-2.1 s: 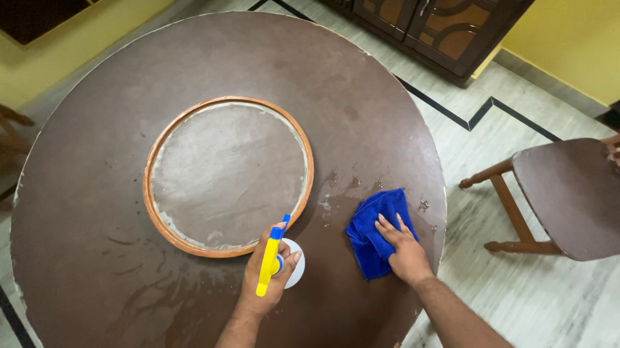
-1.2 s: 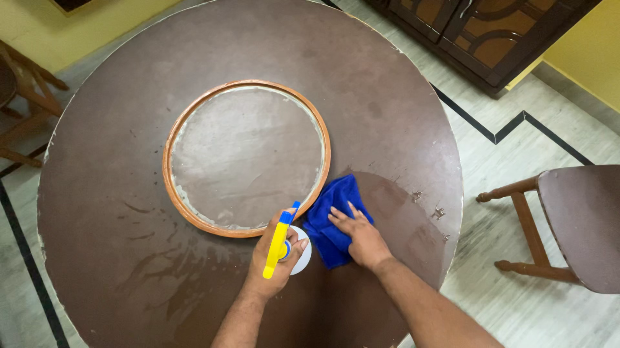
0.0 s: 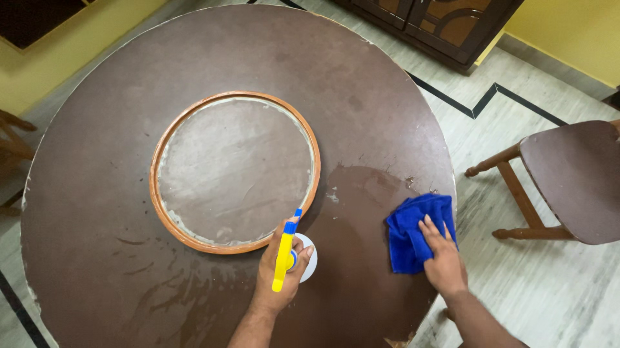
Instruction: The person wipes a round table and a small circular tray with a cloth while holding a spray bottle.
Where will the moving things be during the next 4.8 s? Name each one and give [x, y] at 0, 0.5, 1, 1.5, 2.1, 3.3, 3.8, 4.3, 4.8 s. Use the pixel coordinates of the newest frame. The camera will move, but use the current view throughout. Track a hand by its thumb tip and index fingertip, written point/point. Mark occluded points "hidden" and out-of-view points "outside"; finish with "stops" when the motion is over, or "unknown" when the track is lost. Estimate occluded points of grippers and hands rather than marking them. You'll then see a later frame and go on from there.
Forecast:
blue cloth: [419, 232] [399, 203] [355, 197] [340, 229] [382, 259] [411, 208] [365, 203] [360, 210] [364, 219]
white spray bottle with yellow and blue head: [294, 257] [293, 257] [295, 257] [293, 258] [291, 258] [303, 256] [329, 261] [341, 277] [351, 284]
left hand: [309, 253]/[295, 219] [310, 253]/[295, 217] [312, 254]/[296, 218] [309, 254]/[292, 217] [307, 253]/[291, 217] [319, 250]/[301, 217] [344, 245]/[322, 217] [351, 249]/[337, 228] [361, 255]/[346, 230]
right hand: [431, 254]/[419, 221] [413, 223]/[396, 193] [371, 216]/[350, 188] [362, 257]/[334, 225] [401, 286]/[382, 249] [423, 222]/[405, 197] [389, 222]/[358, 196] [379, 234]/[351, 208] [384, 245]/[356, 217]

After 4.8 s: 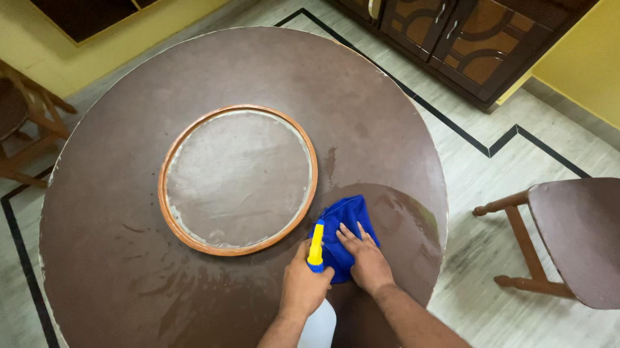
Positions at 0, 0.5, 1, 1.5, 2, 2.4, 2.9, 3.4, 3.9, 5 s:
blue cloth: [344, 235] [350, 246] [352, 245] [350, 243] [353, 243] [354, 252] [355, 255] [371, 259] [395, 257] [398, 224]
white spray bottle with yellow and blue head: [316, 295] [329, 306] [339, 314] [345, 319] [338, 311] [326, 303] [325, 299] [336, 297] [317, 248] [309, 253]
left hand: [328, 268]/[319, 243] [346, 275]/[336, 249] [358, 288]/[349, 254] [368, 305]/[371, 272] [358, 283]/[349, 259] [338, 268]/[325, 249] [339, 267]/[331, 250] [353, 268]/[348, 250] [332, 230]/[308, 209] [324, 247]/[306, 217]
right hand: [360, 263]/[337, 232] [363, 276]/[343, 243] [357, 278]/[348, 246] [344, 279]/[341, 257] [357, 280]/[348, 250] [369, 284]/[347, 248] [371, 288]/[348, 249] [384, 292]/[364, 252] [412, 287]/[395, 246] [415, 244]/[394, 213]

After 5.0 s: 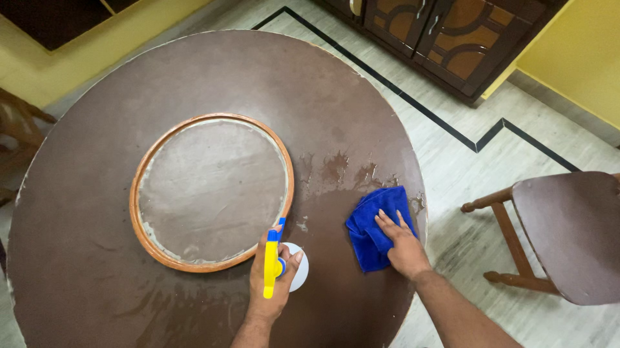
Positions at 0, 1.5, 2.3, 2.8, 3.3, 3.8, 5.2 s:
blue cloth: [380, 228] [394, 255] [400, 214] [366, 205] [339, 228] [353, 246] [353, 202]
white spray bottle with yellow and blue head: [284, 266] [301, 263] [300, 265] [296, 266] [295, 263] [291, 262] [286, 268]
left hand: [299, 258]/[280, 228] [315, 253]/[297, 228] [313, 257]/[294, 229] [311, 258]/[291, 228] [308, 257]/[286, 226] [304, 255]/[283, 225] [302, 263]/[289, 232]
right hand: [397, 248]/[376, 217] [423, 278]/[390, 249] [425, 231]/[395, 206] [388, 220]/[360, 197] [363, 249]/[334, 223] [375, 271]/[351, 239] [372, 217]/[347, 191]

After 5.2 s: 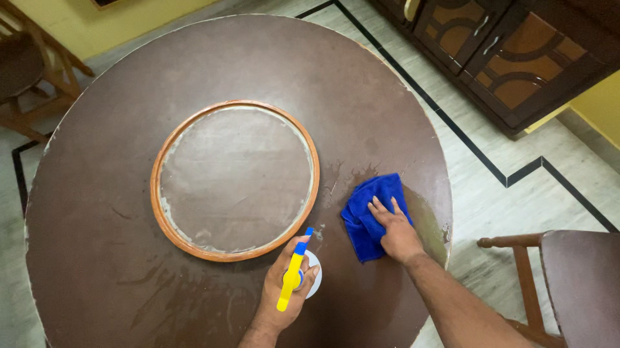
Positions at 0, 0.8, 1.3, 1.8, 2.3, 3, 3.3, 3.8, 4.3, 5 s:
blue cloth: [374, 216] [328, 228] [356, 254] [401, 244] [402, 223] [366, 203] [348, 205] [330, 218] [338, 245] [395, 257]
white spray bottle with yellow and blue head: [300, 276] [299, 273] [299, 274] [302, 275] [303, 274] [306, 273] [304, 278] [301, 280] [301, 281] [317, 277]
left hand: [316, 272]/[309, 239] [316, 269]/[303, 235] [314, 267]/[299, 235] [318, 270]/[303, 236] [318, 269]/[302, 237] [321, 267]/[304, 237] [320, 272]/[302, 241] [316, 271]/[295, 242] [316, 272]/[291, 242] [335, 264]/[307, 237]
right hand: [391, 235]/[369, 204] [344, 248]/[315, 225] [380, 281]/[353, 248] [423, 271]/[400, 234] [420, 243]/[397, 212] [385, 219]/[359, 194] [368, 221]/[340, 199] [355, 233]/[322, 214] [368, 264]/[332, 243] [418, 281]/[393, 248]

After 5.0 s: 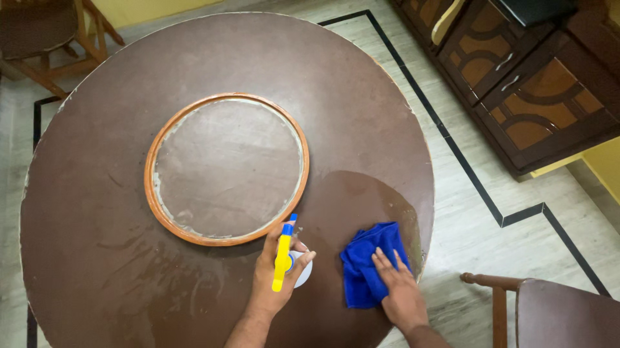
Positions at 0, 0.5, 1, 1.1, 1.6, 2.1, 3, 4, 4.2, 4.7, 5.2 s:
blue cloth: [374, 264] [392, 247] [379, 238] [379, 238] [381, 235] [380, 237] [377, 245] [374, 247] [374, 247] [373, 247] [393, 252]
white spray bottle with yellow and blue head: [291, 264] [321, 288] [346, 308] [349, 310] [355, 311] [352, 308] [351, 297] [331, 295] [326, 293] [303, 251] [295, 244]
left hand: [311, 255]/[290, 224] [347, 274]/[333, 240] [370, 288]/[372, 254] [373, 291]/[378, 258] [381, 298]/[385, 268] [381, 293]/[380, 264] [370, 268]/[358, 236] [341, 257]/[328, 235] [335, 259]/[322, 236] [316, 225]/[287, 205] [308, 227]/[279, 208]
right hand: [391, 292]/[374, 255] [411, 275]/[390, 236] [391, 271]/[374, 234] [384, 263]/[374, 232] [371, 261]/[376, 228] [373, 258]/[375, 231] [387, 278]/[372, 238] [387, 275]/[371, 237] [387, 276]/[371, 236] [389, 276]/[372, 237] [411, 283]/[395, 241]

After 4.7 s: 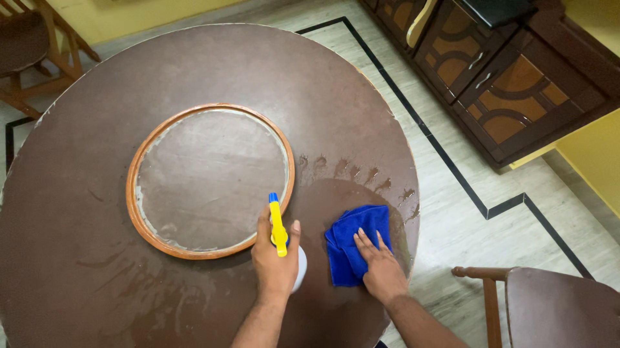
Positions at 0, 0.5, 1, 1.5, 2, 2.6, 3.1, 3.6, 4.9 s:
blue cloth: [357, 244] [377, 248] [377, 233] [359, 216] [338, 231] [374, 235] [373, 201] [337, 196] [383, 189]
white spray bottle with yellow and blue head: [286, 251] [277, 244] [280, 252] [278, 253] [277, 249] [275, 246] [277, 239] [282, 234] [283, 224]
left hand: [298, 224]/[268, 207] [290, 227]/[260, 210] [295, 241]/[274, 214] [293, 242]/[273, 214] [291, 238]/[271, 213] [288, 233]/[268, 208] [292, 226]/[267, 199] [295, 223]/[269, 196] [294, 213]/[271, 189]
right hand: [374, 271]/[356, 234] [396, 276]/[378, 237] [396, 257]/[378, 221] [376, 237]/[357, 204] [359, 256]/[333, 226] [394, 260]/[373, 224] [391, 218]/[369, 191] [358, 214]/[332, 190] [403, 204]/[379, 180]

